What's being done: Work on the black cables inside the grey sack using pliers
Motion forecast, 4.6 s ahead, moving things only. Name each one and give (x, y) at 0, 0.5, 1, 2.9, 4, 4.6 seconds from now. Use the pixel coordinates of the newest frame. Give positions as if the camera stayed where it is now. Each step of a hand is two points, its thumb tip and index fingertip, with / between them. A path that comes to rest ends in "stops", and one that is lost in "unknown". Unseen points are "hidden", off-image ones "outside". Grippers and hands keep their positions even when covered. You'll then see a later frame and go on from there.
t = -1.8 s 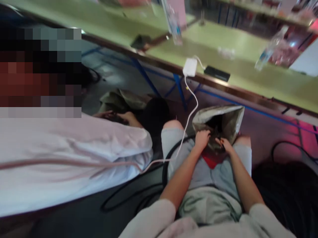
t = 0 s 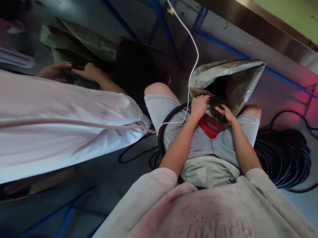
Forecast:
left hand: (207, 99)/(209, 97) (207, 100)/(209, 100) (207, 98)/(207, 96) (208, 102)/(207, 98) (211, 105)/(209, 104) (211, 104)/(209, 103)

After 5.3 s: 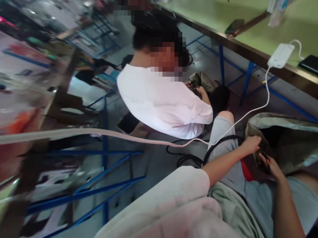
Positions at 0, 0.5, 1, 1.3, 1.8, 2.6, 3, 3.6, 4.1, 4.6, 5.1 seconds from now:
orange-handled pliers: (265, 159) (268, 159) (273, 158) (271, 162) (267, 160) (269, 162) (274, 162) (264, 160) (261, 158) (265, 158) (261, 158)
bundle of black cables: (222, 140) (220, 138) (223, 132) (223, 135) (225, 132) (224, 133) stops
right hand: (258, 154)/(259, 159) (262, 150)/(262, 157) (266, 151)/(266, 156) (262, 152)/(262, 158) (261, 152)/(262, 162) (261, 153)/(264, 164) (263, 153)/(266, 162) (258, 154)/(260, 162) (256, 154)/(257, 161) (258, 151)/(260, 161) (254, 152)/(257, 160)

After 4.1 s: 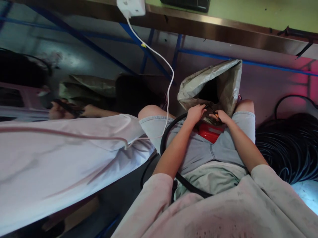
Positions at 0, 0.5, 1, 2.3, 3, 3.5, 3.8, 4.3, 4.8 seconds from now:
left hand: (206, 110)/(205, 107) (205, 109)/(204, 107) (202, 107)/(200, 106) (204, 105)/(200, 104) (201, 106)/(199, 105) (201, 108)/(200, 105) (201, 108)/(200, 106) (200, 108)/(200, 105) (201, 107)/(198, 106)
right hand: (209, 115)/(214, 119) (208, 112)/(215, 118) (207, 115)/(213, 119) (213, 110)/(217, 114) (209, 110)/(214, 115) (209, 107)/(213, 118) (208, 110)/(215, 118) (211, 107)/(217, 115) (206, 113)/(212, 117)

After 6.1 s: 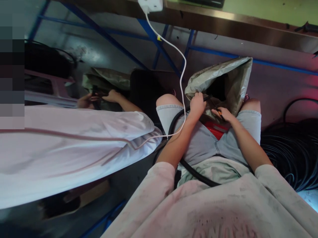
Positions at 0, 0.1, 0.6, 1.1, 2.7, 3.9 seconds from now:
orange-handled pliers: (218, 112) (218, 112) (221, 110) (225, 110) (224, 108) hidden
bundle of black cables: (176, 118) (176, 118) (180, 119) (183, 121) (185, 118) (183, 121)
left hand: (203, 102)/(202, 98) (203, 102)/(201, 98) (211, 104)/(208, 100) (215, 103)/(213, 98) (214, 102)/(213, 101) (214, 104)/(211, 103)
right hand: (211, 111)/(216, 115) (211, 111)/(216, 115) (215, 110)/(217, 113) (218, 106)/(218, 110) (218, 105)/(220, 110) unknown

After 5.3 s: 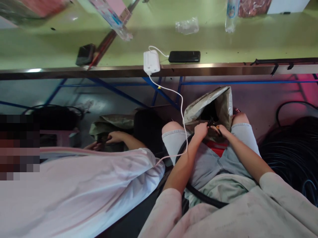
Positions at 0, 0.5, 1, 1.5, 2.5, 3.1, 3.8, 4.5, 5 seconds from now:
left hand: (208, 127)/(208, 126) (208, 128)/(207, 126) (206, 127)/(204, 127) (197, 123)/(199, 122) (204, 124)/(203, 124) (204, 123)/(202, 124) (204, 124)/(203, 124) (206, 125)/(204, 125) (202, 122)/(200, 123)

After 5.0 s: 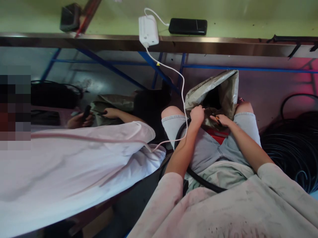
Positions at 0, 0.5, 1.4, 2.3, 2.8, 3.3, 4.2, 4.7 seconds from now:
left hand: (204, 109)/(202, 110) (208, 113)/(207, 113) (204, 111)/(203, 110) (205, 111)/(206, 110) (205, 110)/(203, 107) (206, 112)/(205, 110) (205, 111)/(203, 109) (208, 112)/(208, 107)

